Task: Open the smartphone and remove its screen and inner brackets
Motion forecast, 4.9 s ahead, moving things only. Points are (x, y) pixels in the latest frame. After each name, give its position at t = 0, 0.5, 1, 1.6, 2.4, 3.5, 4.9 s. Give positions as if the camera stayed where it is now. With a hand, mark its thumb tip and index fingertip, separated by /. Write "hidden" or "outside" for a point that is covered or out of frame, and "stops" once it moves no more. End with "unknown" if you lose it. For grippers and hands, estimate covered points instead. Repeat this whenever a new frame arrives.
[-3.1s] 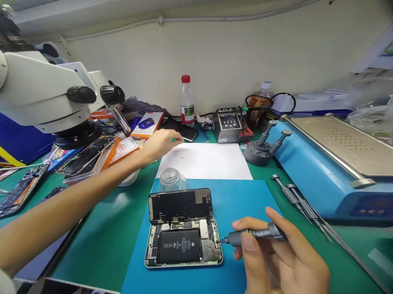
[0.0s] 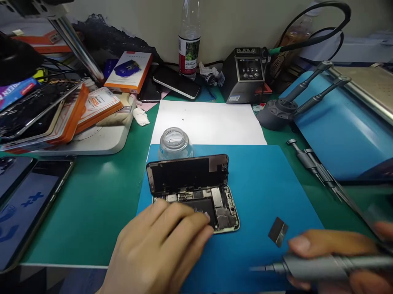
gray precision screwdriver: hidden (318, 223) (285, 236) (232, 207) (219, 199) (224, 190) hidden
black phone screen panel: (188, 173) (188, 173) (193, 174) (197, 171) (195, 170) (191, 167) (190, 170)
left hand: (205, 225)/(209, 221) (162, 188)/(143, 164) (158, 183)/(146, 165) (158, 179)/(152, 159) (158, 178)/(150, 161) (155, 182)/(151, 157) (155, 182)/(153, 156)

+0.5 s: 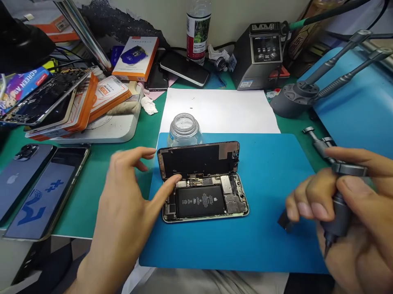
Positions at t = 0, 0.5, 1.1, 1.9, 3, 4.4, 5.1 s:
gray precision screwdriver: (340, 208) (300, 221) (243, 193) (230, 185) (235, 177) hidden (269, 201)
black phone screen panel: (199, 159) (204, 161) (207, 158) (206, 157) (202, 154) (200, 157) (205, 159)
narrow silver metal bracket: (226, 185) (226, 185) (226, 185) hidden hidden hidden (256, 169)
left hand: (174, 173)/(156, 150) (169, 169)/(157, 151) (169, 165)/(164, 145) (170, 164)/(162, 146) (167, 167)/(163, 143) (167, 168)/(164, 143) (166, 171)/(164, 158)
right hand: (330, 170)/(315, 151) (269, 200)/(256, 190) (243, 186)/(225, 179) (232, 177)/(226, 176) (229, 176)/(228, 175) unknown

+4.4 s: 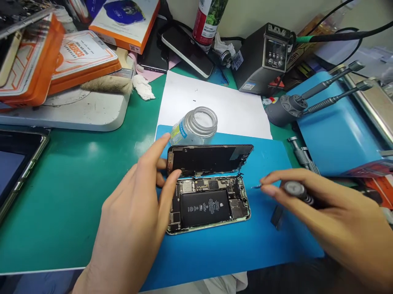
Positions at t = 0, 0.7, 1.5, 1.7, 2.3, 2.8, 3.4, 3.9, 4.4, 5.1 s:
gray precision screwdriver: hidden (276, 209) (247, 187) (244, 186) (245, 186) (249, 185) (238, 184) (251, 189) (334, 207) (316, 202)
open smartphone body with battery: (207, 204) (207, 204) (209, 203) (210, 203) (211, 202) (214, 202) (207, 200) (212, 200) (218, 200) (218, 200)
left hand: (172, 171)/(172, 141) (170, 174)/(170, 160) (171, 175)/(181, 163) (169, 177)/(179, 163) (170, 178)/(179, 161) (169, 177)/(178, 158) (163, 182)/(178, 156) (165, 181)/(178, 154) (172, 179)/(179, 162) (157, 203)/(146, 175)

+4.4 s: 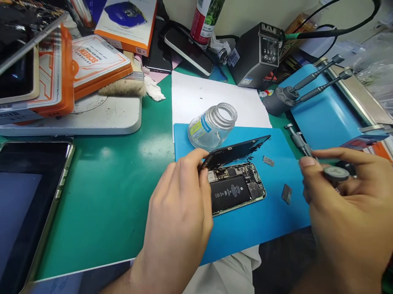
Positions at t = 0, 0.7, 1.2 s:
gray precision screwdriver: (336, 176) (319, 176) outside
black phone screen panel: (235, 153) (244, 150) (282, 213)
left hand: (200, 172)/(209, 155) (220, 186)/(186, 169) (285, 282)/(218, 220)
right hand: (300, 156)/(310, 152) (314, 157)/(299, 151) outside/(295, 171)

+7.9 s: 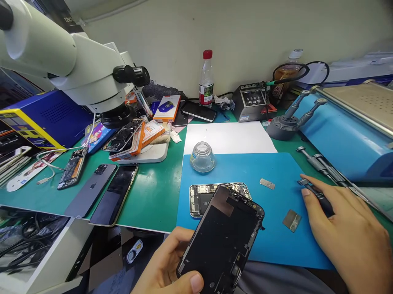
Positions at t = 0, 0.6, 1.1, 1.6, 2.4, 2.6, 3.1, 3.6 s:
black phone screen panel: hidden (161, 165) (183, 137) (182, 136) (178, 134) stops
small clear glass jar: (202, 158) (202, 158) (202, 158) (202, 158) (202, 157) (209, 148) (230, 110) hidden

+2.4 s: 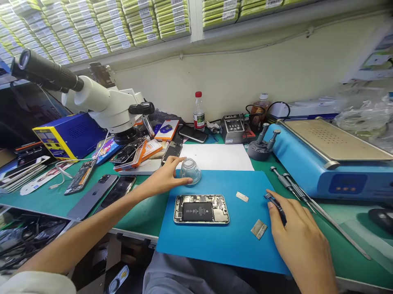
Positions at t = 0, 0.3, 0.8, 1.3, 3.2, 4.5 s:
small clear glass jar: (190, 171) (196, 164) (216, 134) hidden (214, 139) (214, 139)
left hand: (189, 177)/(186, 167) (197, 164)/(194, 158) (219, 140)/(214, 136) unknown

